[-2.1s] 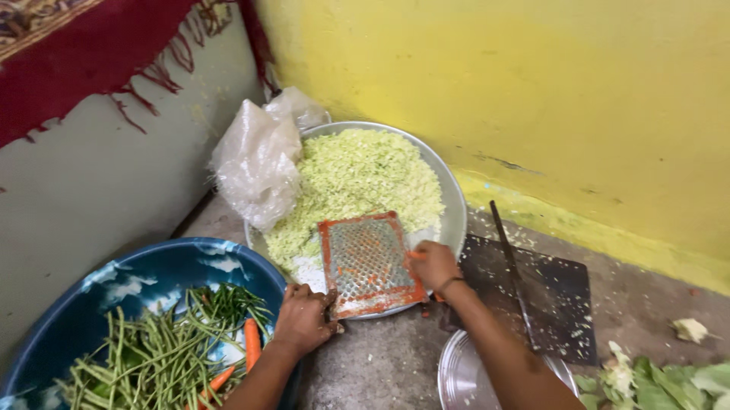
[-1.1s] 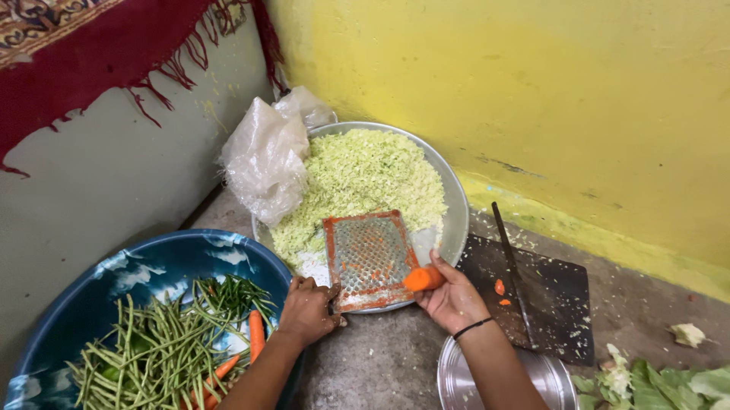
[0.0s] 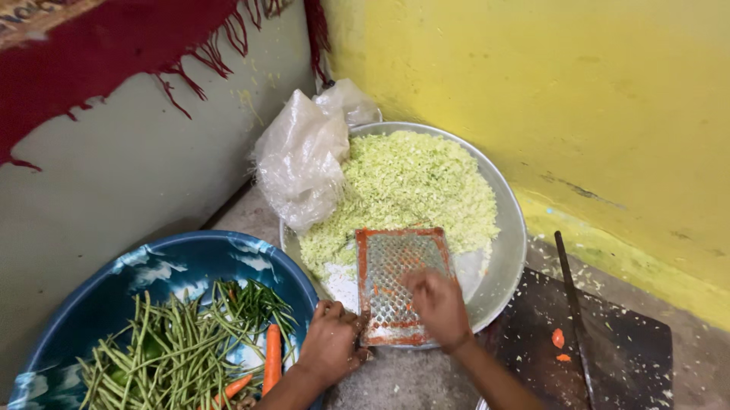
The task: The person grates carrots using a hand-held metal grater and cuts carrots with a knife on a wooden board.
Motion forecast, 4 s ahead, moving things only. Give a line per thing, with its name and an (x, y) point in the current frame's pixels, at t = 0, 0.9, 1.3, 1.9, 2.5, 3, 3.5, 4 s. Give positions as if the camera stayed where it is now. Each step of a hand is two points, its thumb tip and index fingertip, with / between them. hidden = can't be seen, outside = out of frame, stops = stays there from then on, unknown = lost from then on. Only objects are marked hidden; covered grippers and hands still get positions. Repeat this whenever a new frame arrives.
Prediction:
short carrot piece: hidden hidden (417, 272) (409, 299) (397, 263) (404, 280) (397, 243) hidden
left hand: (364, 354)/(364, 317) (363, 354)/(364, 317) (359, 353)/(360, 320) (364, 354)/(358, 330) (359, 349)/(360, 323) (362, 347)/(360, 323) (358, 351)/(358, 326) (362, 353)/(358, 333)
right hand: (413, 271)/(410, 277) (395, 238)/(394, 235) (418, 286)/(421, 263) (433, 315)/(420, 289) (411, 275)/(410, 260) (421, 294)/(413, 277) (411, 264)/(406, 252) (407, 255)/(406, 244)

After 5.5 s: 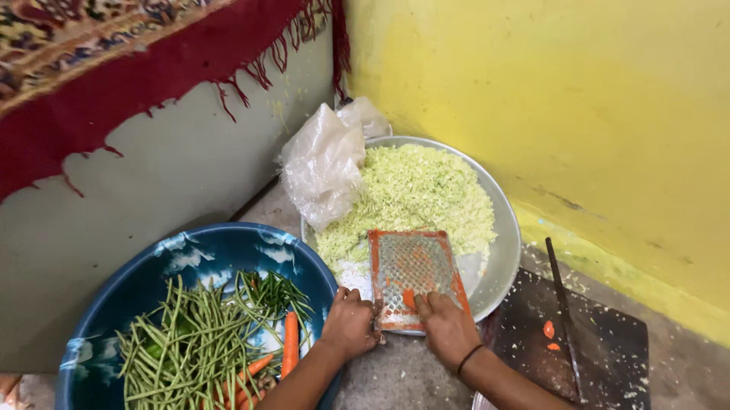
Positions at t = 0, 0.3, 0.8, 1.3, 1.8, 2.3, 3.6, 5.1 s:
short carrot piece: (409, 300) (388, 253) (396, 264) (404, 274) (429, 280) (442, 280) (445, 280) (543, 307)
orange-framed metal grater: (415, 279) (413, 277) (415, 274) (411, 275) (411, 281) (418, 275) (423, 270) (432, 284)
dark wooden cutting board: (573, 342) (573, 342) (573, 342) (573, 342) (573, 342) (573, 342) (573, 342) (597, 347)
left hand: (377, 334)/(373, 315) (376, 333)/(371, 314) (378, 331)/(374, 311) (378, 331)/(371, 313) (377, 332)/(376, 311) (383, 333)/(381, 307) (385, 334)/(385, 302) (388, 342)/(383, 299)
right hand: (430, 317)/(416, 297) (399, 265)/(393, 256) (403, 262)/(399, 253) (424, 290)/(414, 273) (450, 296)/(438, 274) (460, 299)/(451, 272) (464, 296)/(455, 274) (534, 319)/(547, 309)

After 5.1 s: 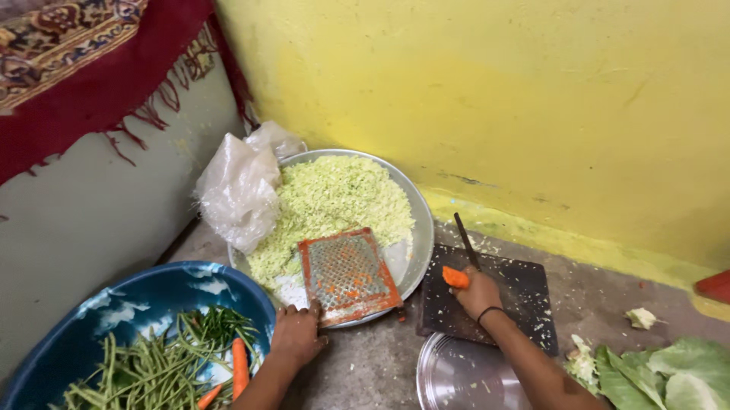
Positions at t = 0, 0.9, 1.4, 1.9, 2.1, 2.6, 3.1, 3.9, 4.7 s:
short carrot piece: (455, 277) (442, 336) (418, 235) (417, 265) (446, 298) (511, 343) (521, 329) (711, 238) hidden
orange-framed metal grater: (348, 277) (352, 270) (342, 263) (356, 278) (381, 306) (441, 329) (436, 320) (454, 339) (454, 339)
round metal tray of shredded cabbage: (331, 237) (331, 237) (328, 228) (342, 242) (368, 265) (435, 287) (434, 275) (440, 281) (440, 281)
dark wooden cutting board: (488, 296) (517, 301) (624, 320) stops
long dark knife: (469, 248) (504, 274) (603, 295) stops
left hand: (324, 342)/(314, 304) (341, 329)/(335, 281) (312, 317)/(299, 272) (324, 331)/(313, 289) (344, 341)/(336, 307) (402, 360)/(393, 328) (387, 388)/(381, 330) (271, 399)/(258, 356) (381, 374)/(375, 346)
right hand: (450, 289)/(459, 278) (450, 345)/(449, 328) (417, 246)/(422, 231) (422, 275)/(427, 264) (451, 308)/(456, 295) (519, 356)/(525, 341) (529, 340)/(530, 327) (679, 278)/(714, 255) outside

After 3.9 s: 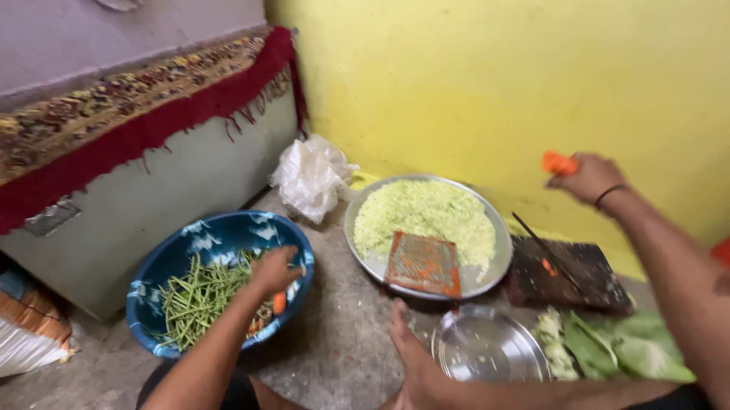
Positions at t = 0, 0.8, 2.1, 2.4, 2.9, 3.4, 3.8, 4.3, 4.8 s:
short carrot piece: (559, 164) hidden (659, 365) (506, 248) (437, 268) (430, 262) (419, 247) (427, 251) (412, 261)
left hand: (301, 273)/(294, 249) (374, 268)/(371, 255) (381, 300)/(385, 282) (389, 292)/(393, 270) (394, 295)/(390, 265) (401, 306)/(389, 265) (398, 302)/(386, 261) stops
right hand: (543, 187)/(565, 177) outside (569, 331)/(579, 330) (501, 252)/(510, 246) (434, 275)/(446, 268) (433, 271)/(434, 257) (422, 253)/(424, 245) (429, 258)/(432, 247) (416, 265)/(417, 257)

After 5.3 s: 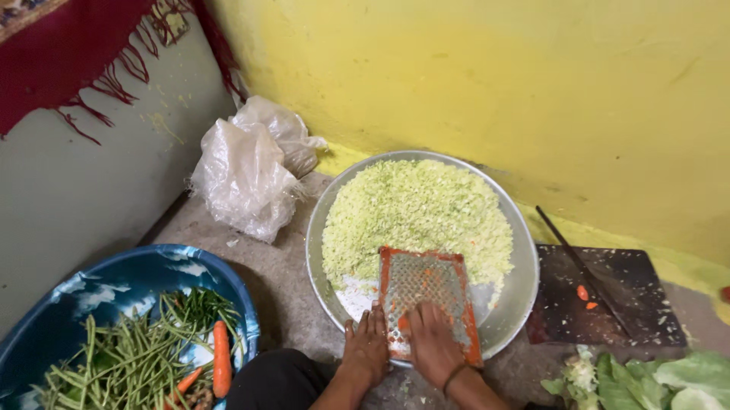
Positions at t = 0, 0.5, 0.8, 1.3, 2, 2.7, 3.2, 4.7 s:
short carrot piece: (404, 323) (441, 317) (440, 272) (439, 272) (425, 264) hidden hidden (447, 313)
right hand: (412, 327)/(409, 312) (441, 323)/(441, 312) (440, 278)/(444, 263) (439, 278)/(448, 260) (428, 272)/(433, 262) (428, 306)/(431, 304) (442, 293)/(441, 291) (458, 324)/(453, 304)

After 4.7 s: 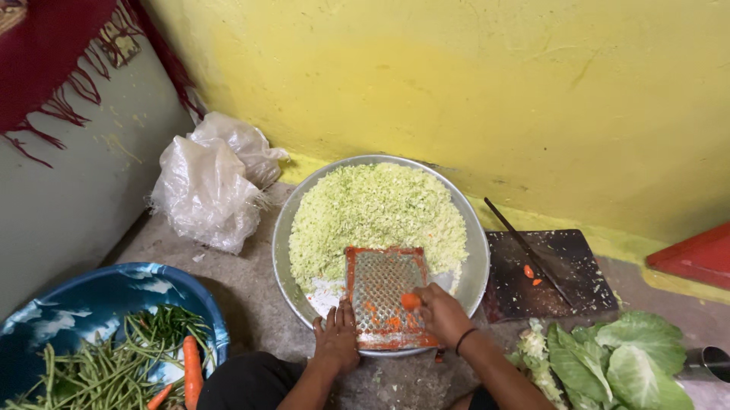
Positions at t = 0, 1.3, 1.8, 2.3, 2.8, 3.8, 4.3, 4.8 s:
short carrot piece: (411, 301) (405, 264) (410, 284) (416, 307) (423, 309) (413, 298) (411, 309) (411, 311)
right hand: (421, 310)/(416, 291) (413, 283)/(407, 276) (403, 266)/(399, 261) (419, 322)/(417, 305) (425, 323)/(426, 308) (423, 311)/(421, 297) (418, 319)/(413, 304) (418, 322)/(413, 306)

